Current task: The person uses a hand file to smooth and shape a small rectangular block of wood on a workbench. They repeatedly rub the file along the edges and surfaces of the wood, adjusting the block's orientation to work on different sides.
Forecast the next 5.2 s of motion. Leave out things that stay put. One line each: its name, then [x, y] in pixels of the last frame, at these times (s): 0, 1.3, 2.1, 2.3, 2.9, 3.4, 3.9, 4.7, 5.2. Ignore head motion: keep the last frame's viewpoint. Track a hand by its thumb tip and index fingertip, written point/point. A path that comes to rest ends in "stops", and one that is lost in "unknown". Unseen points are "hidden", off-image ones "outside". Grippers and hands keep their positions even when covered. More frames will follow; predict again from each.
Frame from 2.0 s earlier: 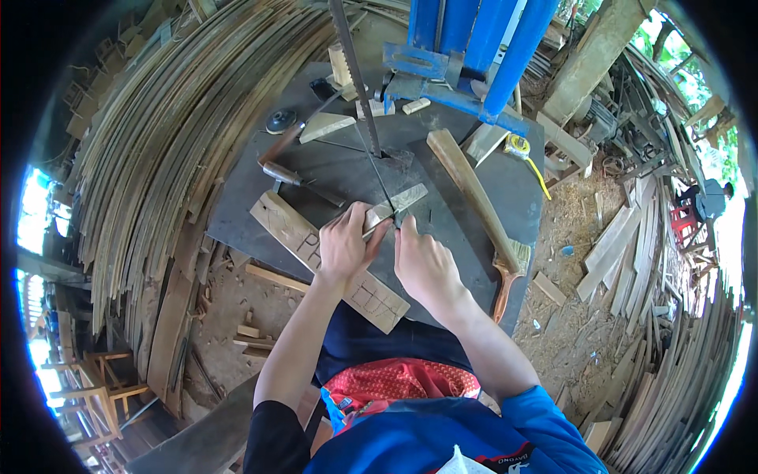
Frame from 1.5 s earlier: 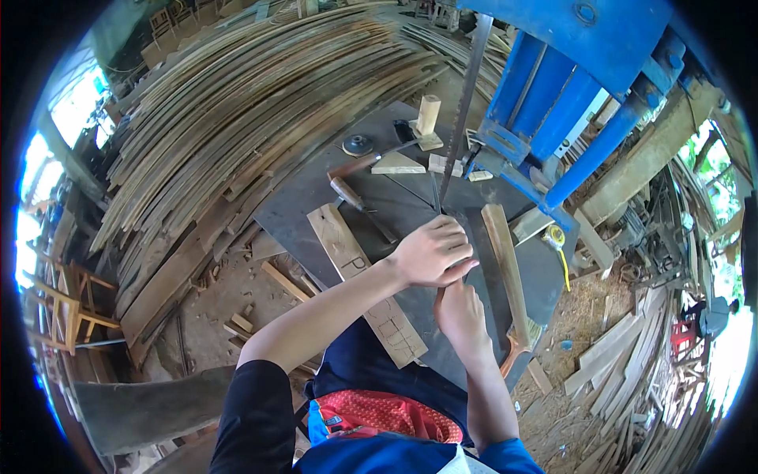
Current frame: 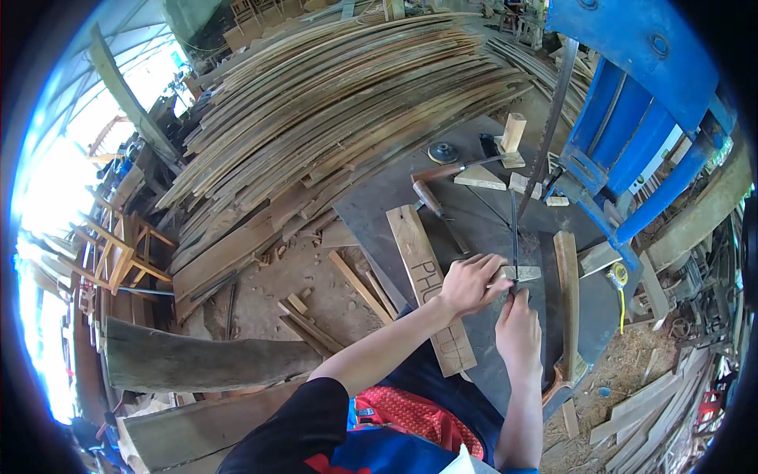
small angular wooden block: [514, 274] [512, 291] [520, 267] [517, 260] [518, 261] [511, 255] [514, 264] [505, 255] [502, 255]
long metal hand file with black handle: [515, 255] [519, 269] [517, 245] [515, 240] [518, 237] [508, 229] [514, 251] [508, 257] [509, 275]
left hand: [512, 283]/[502, 262] [487, 306]/[502, 280] [520, 269]/[497, 262] [521, 256]/[492, 253] [511, 235]/[488, 238] [509, 252]/[488, 248] [508, 265]/[487, 253] [492, 260]/[483, 243] [494, 252]/[479, 241]
right hand: [511, 299]/[515, 301] [515, 316]/[523, 319] [514, 290]/[520, 293] [510, 279]/[516, 282] [500, 283]/[509, 281] [511, 277]/[517, 279] [506, 288]/[512, 294] [509, 302]/[514, 308] [511, 320]/[516, 324]

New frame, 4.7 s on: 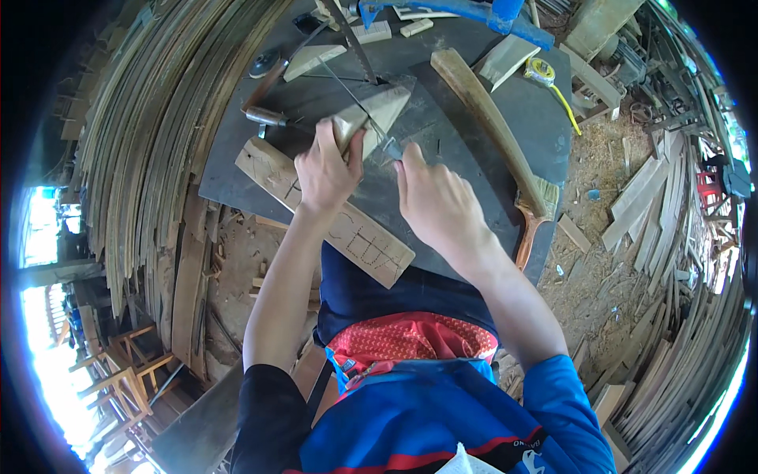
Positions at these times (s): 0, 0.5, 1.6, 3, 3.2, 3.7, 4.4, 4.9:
small angular wooden block: [372, 117] [368, 119] [375, 111] [379, 117] [388, 118] [390, 124] [393, 121] [389, 114]
long metal hand file with black handle: [370, 118] [385, 137] [372, 115] [410, 171] [381, 105] [388, 102] [385, 101] [392, 111]
left hand: [361, 131]/[335, 122] [358, 122]/[331, 122] [360, 126]/[334, 129] [366, 117]/[335, 121] [378, 133]/[349, 134] [389, 140]/[361, 134] [393, 137]/[369, 129] [382, 122]/[359, 120]
right hand: [404, 167]/[418, 169] [422, 187]/[433, 187] [398, 165]/[405, 163] [426, 218]/[434, 218] [401, 157]/[410, 149] [406, 153]/[420, 160] [409, 149]/[420, 150] [417, 159]/[430, 160]

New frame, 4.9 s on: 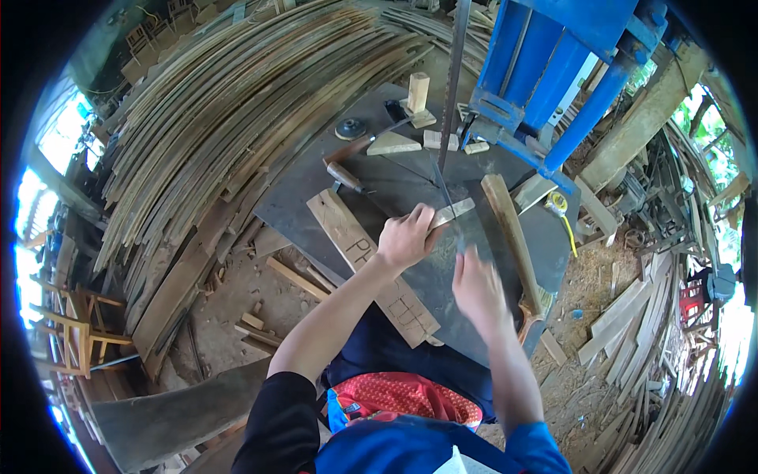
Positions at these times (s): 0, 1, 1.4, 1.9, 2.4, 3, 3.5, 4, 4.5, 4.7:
small angular wooden block: [448, 214] [433, 194] [447, 209] [450, 213] [454, 209] [440, 202] [442, 202] [433, 198] stops
long metal hand file with black handle: [452, 213] [458, 234] [444, 185] [447, 189] [446, 190] [439, 190] [441, 192] [442, 223] [446, 231] [435, 197]
left hand: [441, 219]/[424, 212] [431, 197]/[412, 193] [444, 217]/[427, 210] [443, 227]/[430, 214] [446, 219]/[436, 206] [432, 206]/[412, 203] [434, 204]/[411, 202] [423, 192]/[401, 192] stops
right hand: [461, 254]/[468, 257] [475, 282]/[482, 289] [458, 226]/[465, 230] [458, 231]/[465, 235] [457, 232]/[462, 237] [446, 226]/[451, 228] [446, 228]/[452, 232] [453, 270]/[458, 273] [455, 278]/[458, 277] [445, 236]/[449, 234]

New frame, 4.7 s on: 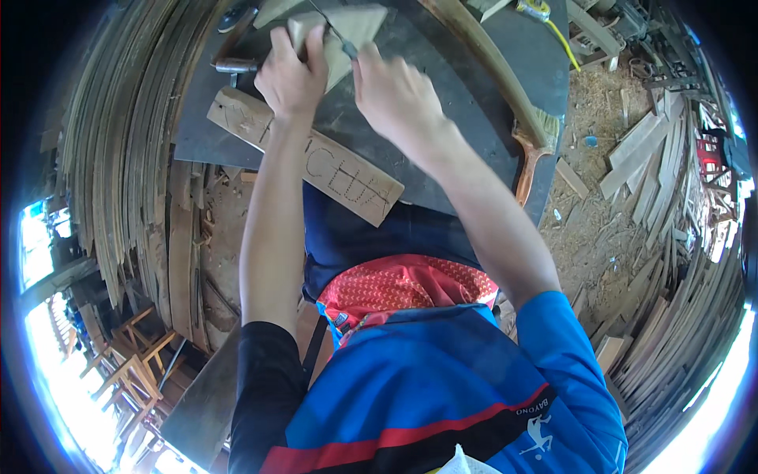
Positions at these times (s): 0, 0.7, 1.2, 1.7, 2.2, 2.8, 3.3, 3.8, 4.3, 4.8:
small angular wooden block: [341, 33] [346, 42] [345, 69] [337, 73] [340, 83] [356, 75] [355, 80] [356, 78] [357, 79] [361, 82]
long metal hand file with black handle: [334, 31] [421, 114] [417, 118] [420, 108] [399, 99] [411, 96] [415, 83] [408, 76] [416, 84] [392, 85]
left hand: [323, 29]/[293, 44] [326, 38]/[301, 49] [315, 54]/[303, 57] [334, 29]/[302, 34] [348, 57]/[321, 44] [365, 56]/[333, 49] [361, 58]/[335, 45] [359, 60]/[333, 44] [363, 59]/[330, 44] [366, 67]/[336, 48]
right hand: [370, 70]/[376, 67] [454, 173]/[465, 181] [451, 182]/[458, 193] [452, 178]/[458, 192] [425, 159]/[435, 175] [428, 158]/[440, 175] [436, 133]/[445, 151] [432, 125]/[438, 142] [439, 132]/[446, 151] [412, 140]/[418, 148]

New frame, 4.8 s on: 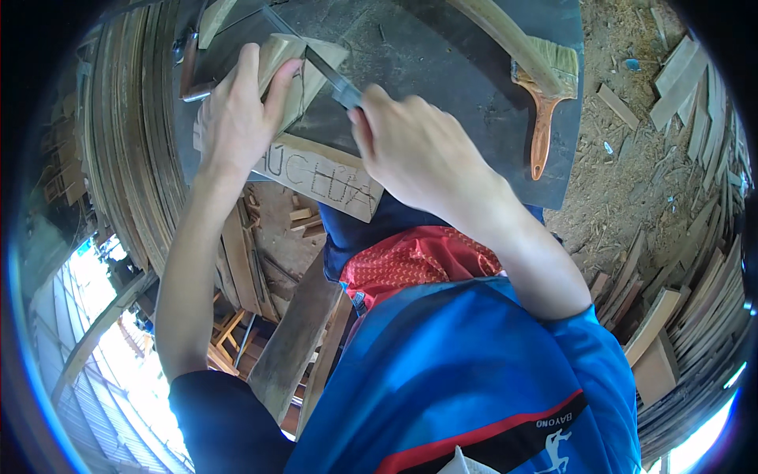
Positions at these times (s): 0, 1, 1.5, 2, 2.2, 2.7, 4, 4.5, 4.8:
small angular wooden block: [300, 76] [295, 78] [301, 79] [291, 93] [291, 86] [292, 76] [297, 74] [296, 77] [302, 74]
long metal hand file with black handle: [327, 71] [311, 62] [332, 79] [320, 70] [325, 86] [320, 58] [337, 89] [323, 76] [303, 54]
left hand: [295, 61]/[260, 53] [284, 59]/[243, 38] [281, 55]/[249, 42] [276, 53]/[243, 47] [276, 59]/[244, 51] [294, 71]/[261, 61] [289, 65]/[250, 45] [297, 65]/[255, 46] [302, 67]/[269, 54]
right hand: [369, 127]/[384, 131] [324, 94]/[350, 104] [358, 125]/[382, 136] [320, 89]/[339, 89] [362, 135]/[378, 144] [322, 92]/[345, 96] [373, 137]/[398, 146] [355, 127]/[380, 137] [337, 102]/[361, 103]

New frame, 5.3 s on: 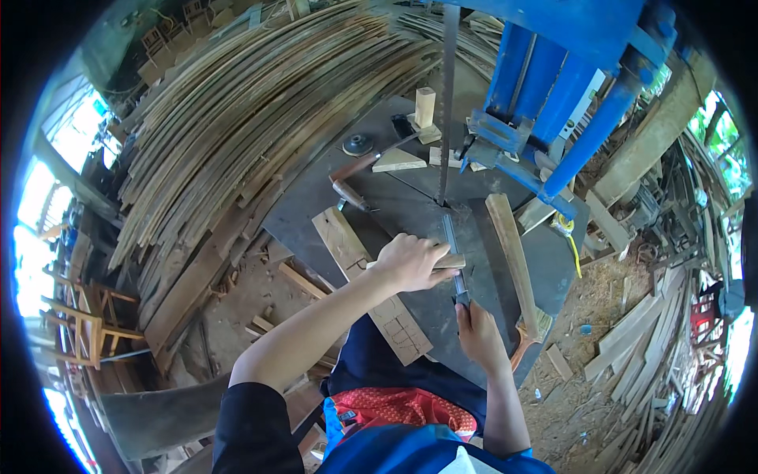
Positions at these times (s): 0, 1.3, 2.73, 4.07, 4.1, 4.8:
small angular wooden block: [443, 265] [447, 251] [404, 283] [449, 258] [447, 256] [452, 259]
left hand: [454, 273]/[436, 256] [453, 260]/[442, 241] [451, 264]/[465, 221] [450, 267]/[443, 249] stops
right hand: [459, 305]/[464, 316] [462, 315]/[468, 328] [473, 317]/[479, 330] [464, 311]/[471, 318] stops

